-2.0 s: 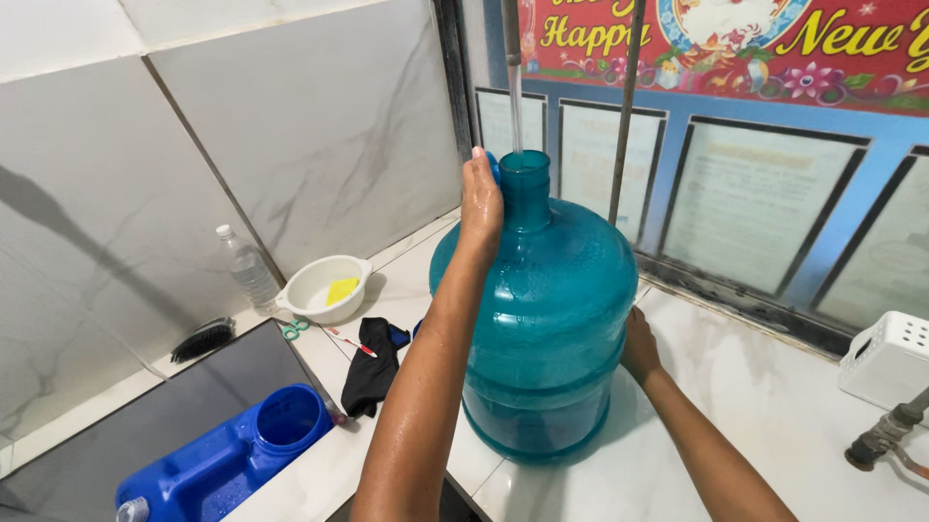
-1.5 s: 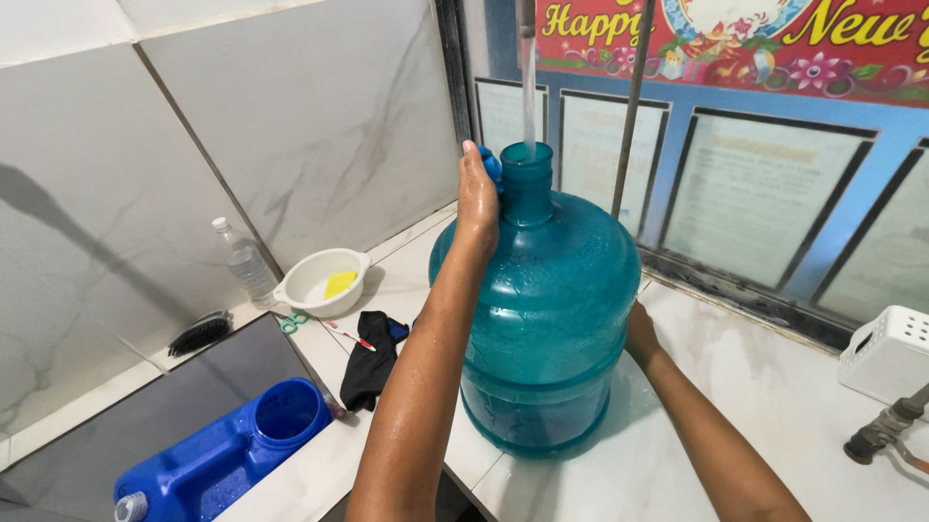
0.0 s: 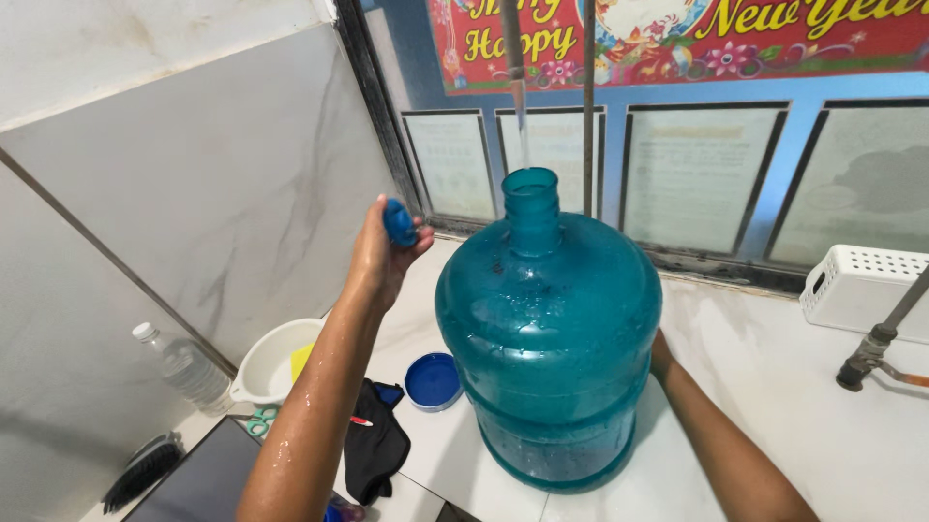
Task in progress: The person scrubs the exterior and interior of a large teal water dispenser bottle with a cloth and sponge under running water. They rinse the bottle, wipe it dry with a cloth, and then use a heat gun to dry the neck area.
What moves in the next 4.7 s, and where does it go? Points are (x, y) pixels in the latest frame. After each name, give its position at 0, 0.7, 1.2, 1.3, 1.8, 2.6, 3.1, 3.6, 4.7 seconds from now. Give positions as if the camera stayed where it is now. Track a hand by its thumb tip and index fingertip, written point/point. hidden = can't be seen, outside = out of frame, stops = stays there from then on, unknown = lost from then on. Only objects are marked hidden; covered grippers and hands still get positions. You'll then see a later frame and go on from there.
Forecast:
small blue bottle cap: (399, 223) (499, 163) (502, 157) (514, 157) hidden hidden hidden hidden hidden
left hand: (381, 197)/(407, 208) (477, 128)/(505, 141) (488, 121)/(511, 133) (511, 126)/(529, 132) (547, 190)/(545, 193) outside outside outside outside
right hand: (615, 312)/(615, 290) (615, 299)/(612, 285) (635, 272)/(637, 265) (647, 217)/(646, 209) (518, 155)/(491, 167) outside outside outside outside

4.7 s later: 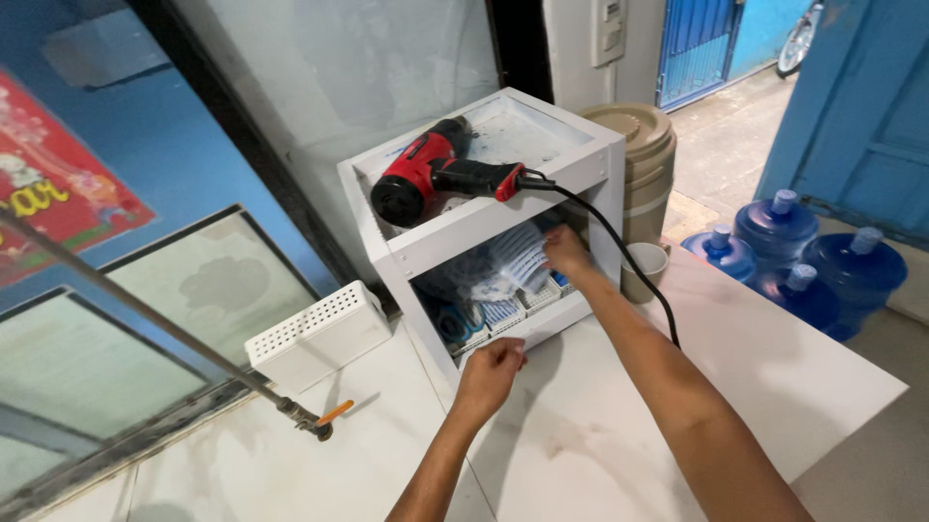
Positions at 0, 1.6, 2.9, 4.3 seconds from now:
blue and white plastic shrink seal: (523, 255) outside outside outside
red and black heat gun: (422, 164) (232, 286) outside outside
left hand: (516, 348)/(521, 345) outside outside outside
right hand: (545, 244)/(545, 239) (336, 348)/(336, 328) outside outside

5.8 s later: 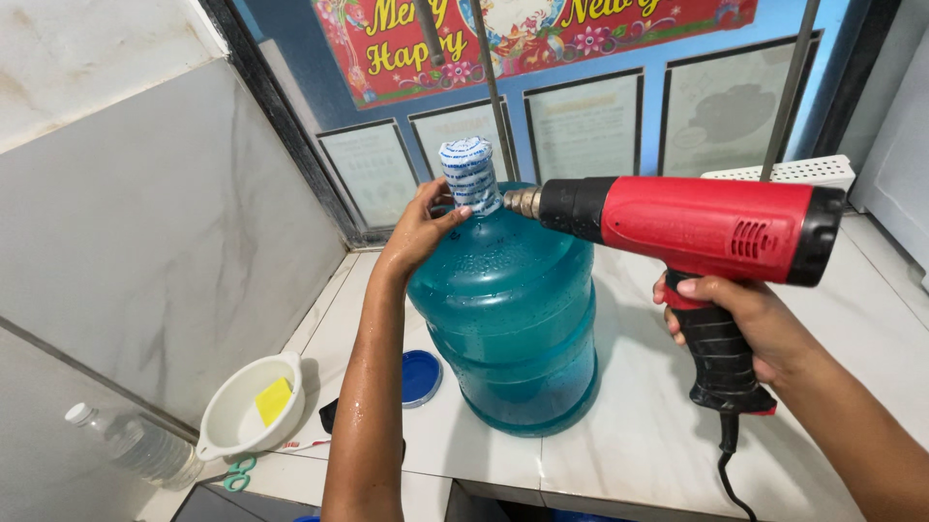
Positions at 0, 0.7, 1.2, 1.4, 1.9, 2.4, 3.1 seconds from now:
red and black heat gun: (697, 226) (684, 239) (713, 198) (693, 211) (688, 187) (739, 190) (696, 220)
left hand: (471, 211)/(456, 179) (448, 116)/(436, 126) (468, 127)/(465, 86) (456, 92)/(412, 92) (395, 118)/(399, 103) (483, 144)/(468, 118) (483, 147)/(480, 151)
right hand: (683, 286)/(666, 287) (669, 297)/(654, 288) (699, 257)/(670, 263) (683, 265)/(660, 267) (675, 254)/(654, 247) (729, 248)/(694, 254) (686, 275)/(664, 278)

